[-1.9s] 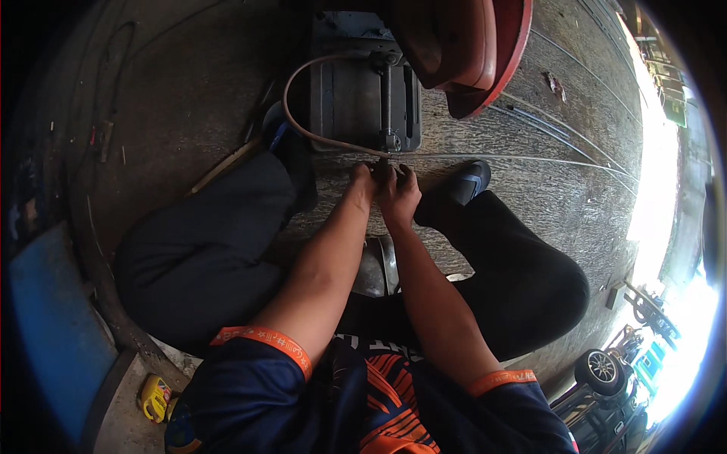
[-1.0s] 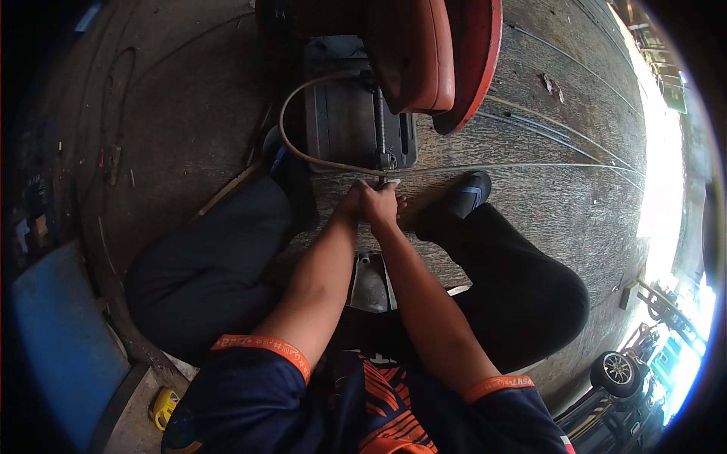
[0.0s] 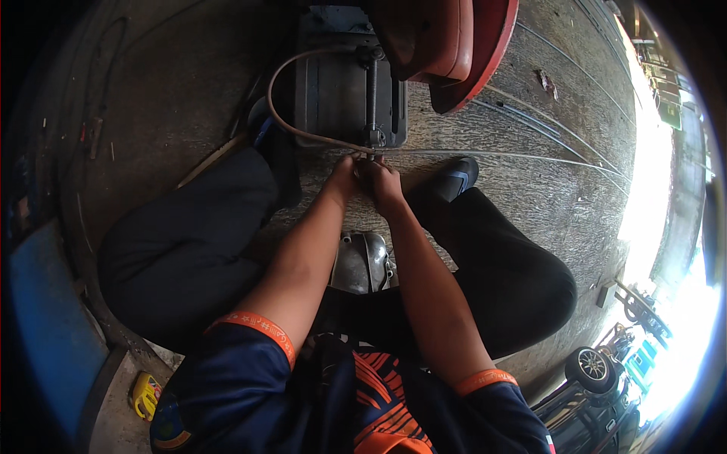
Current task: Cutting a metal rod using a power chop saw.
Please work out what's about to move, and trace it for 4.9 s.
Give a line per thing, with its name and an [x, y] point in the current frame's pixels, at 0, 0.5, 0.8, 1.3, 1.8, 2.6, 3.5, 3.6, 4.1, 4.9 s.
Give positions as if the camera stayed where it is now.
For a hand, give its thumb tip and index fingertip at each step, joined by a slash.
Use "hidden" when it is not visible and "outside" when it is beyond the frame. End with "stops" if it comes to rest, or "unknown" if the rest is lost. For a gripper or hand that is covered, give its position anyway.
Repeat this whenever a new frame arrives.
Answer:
red chop saw head: [441, 34] [441, 34] [441, 34] [441, 34] [441, 34] [447, 31] [465, 20] [461, 19] [456, 16] outside
left hand: [360, 149]/[374, 152] [355, 152]/[366, 152] [358, 156]/[360, 150] [338, 152]/[352, 152] [365, 167]/[365, 163] outside/[453, 7] outside outside outside [369, 159]/[382, 166]
right hand: [368, 165]/[365, 163] [373, 166]/[370, 169] [374, 164]/[380, 160] [382, 166]/[367, 162] [401, 169]/[401, 169] [353, 165]/[396, 163] [373, 159]/[361, 153] [377, 161]/[362, 154] [380, 153]/[363, 151] [358, 168]/[383, 160]

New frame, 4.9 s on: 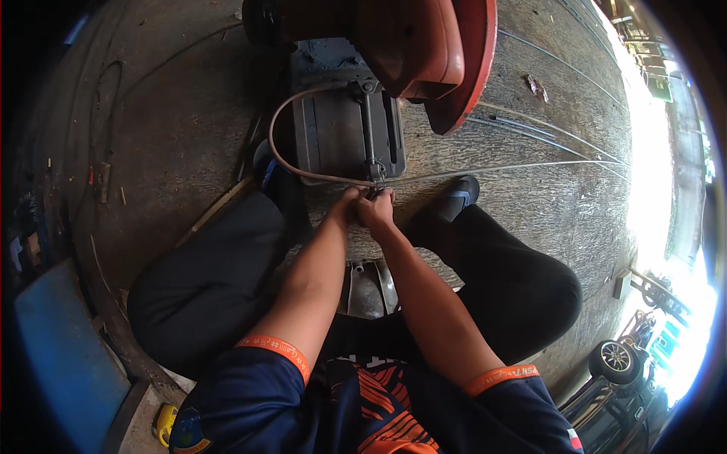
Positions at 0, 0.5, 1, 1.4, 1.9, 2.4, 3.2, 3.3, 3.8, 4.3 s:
left hand: [368, 188]/[381, 193] [376, 184]/[391, 187] [358, 183]/[372, 184] [367, 185]/[379, 186] [356, 184]/[366, 179] [349, 188]/[361, 183] [340, 193]/[350, 187] [334, 189]/[344, 185] [359, 212]/[352, 191] [359, 190]/[380, 198]
right hand: [358, 199]/[382, 187] [357, 200]/[368, 194] [349, 202]/[351, 198] [377, 205]/[374, 203] [370, 201]/[367, 201] [385, 195]/[382, 195] [386, 189]/[379, 193] [384, 189]/[374, 191] [382, 184]/[368, 189] [352, 193]/[378, 191]

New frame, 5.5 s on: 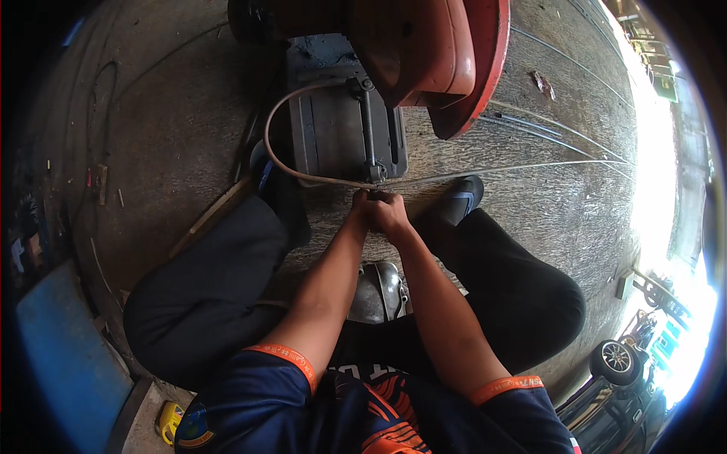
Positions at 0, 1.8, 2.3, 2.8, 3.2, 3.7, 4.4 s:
metal vise crank handle: [374, 196] [375, 193] [386, 201] [387, 199] [378, 198] [357, 192] [369, 203]
left hand: [369, 188]/[379, 193] [373, 182]/[384, 187] [372, 184]/[382, 182] [358, 180]/[365, 181] [349, 188]/[356, 187] [356, 184]/[362, 179] [339, 201]/[345, 196]
right hand: [365, 201]/[366, 201] [410, 180]/[418, 182] [382, 196]/[382, 199] [389, 209]/[386, 207] [380, 205]/[381, 208] [411, 179]/[407, 190] [395, 198]/[402, 200]

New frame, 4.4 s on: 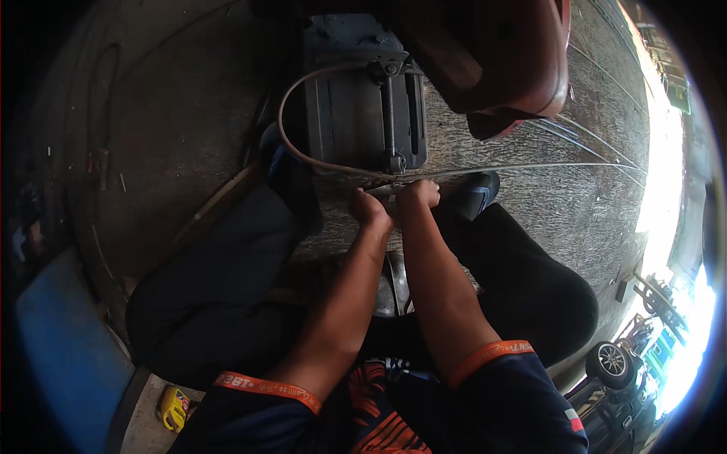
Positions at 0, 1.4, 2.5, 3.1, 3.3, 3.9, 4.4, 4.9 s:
red chop saw head: [500, 54] [500, 54] [500, 54] [500, 54] [500, 54] [500, 54] [500, 54] [515, 32]
left hand: [356, 187]/[363, 182] [382, 178]/[395, 183] [390, 180]/[401, 186] [387, 181]/[397, 186] [384, 174]/[395, 181] [381, 163]/[389, 170] [361, 168]/[369, 170] outside
right hand: [414, 188]/[420, 190] [383, 194]/[389, 196] [380, 191]/[394, 184] [397, 198]/[389, 196] [393, 197]/[389, 195] [397, 199]/[402, 201] [384, 191]/[390, 187] [391, 187]/[391, 181]

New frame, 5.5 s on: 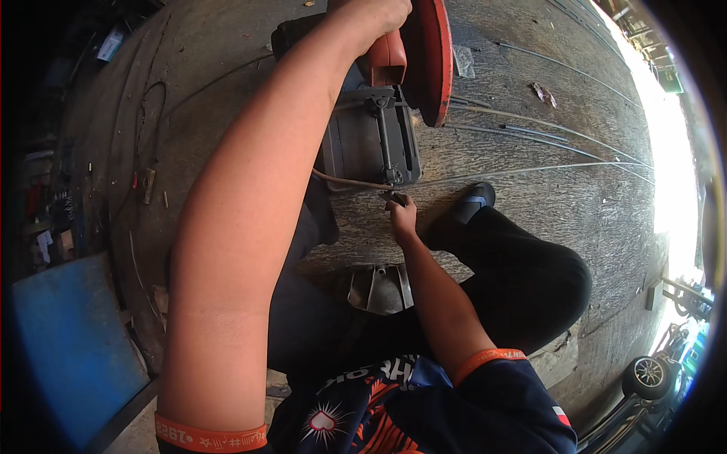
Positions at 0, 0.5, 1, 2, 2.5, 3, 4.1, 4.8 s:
red chop saw head: [398, 48] [398, 53] [398, 45] [384, 67] [382, 70] [383, 77] stops
left hand: [392, 5]/[369, 4] [386, 18]/[372, 19] [403, 60]/[388, 67] [408, 135]/[392, 113] [406, 137]/[391, 117] [405, 145]/[388, 118] [406, 150]/[388, 125] [407, 148]/[390, 133]
right hand: [389, 204]/[392, 196] [387, 198]/[387, 199] [472, 106]/[470, 113] [428, 88]/[442, 56] unknown

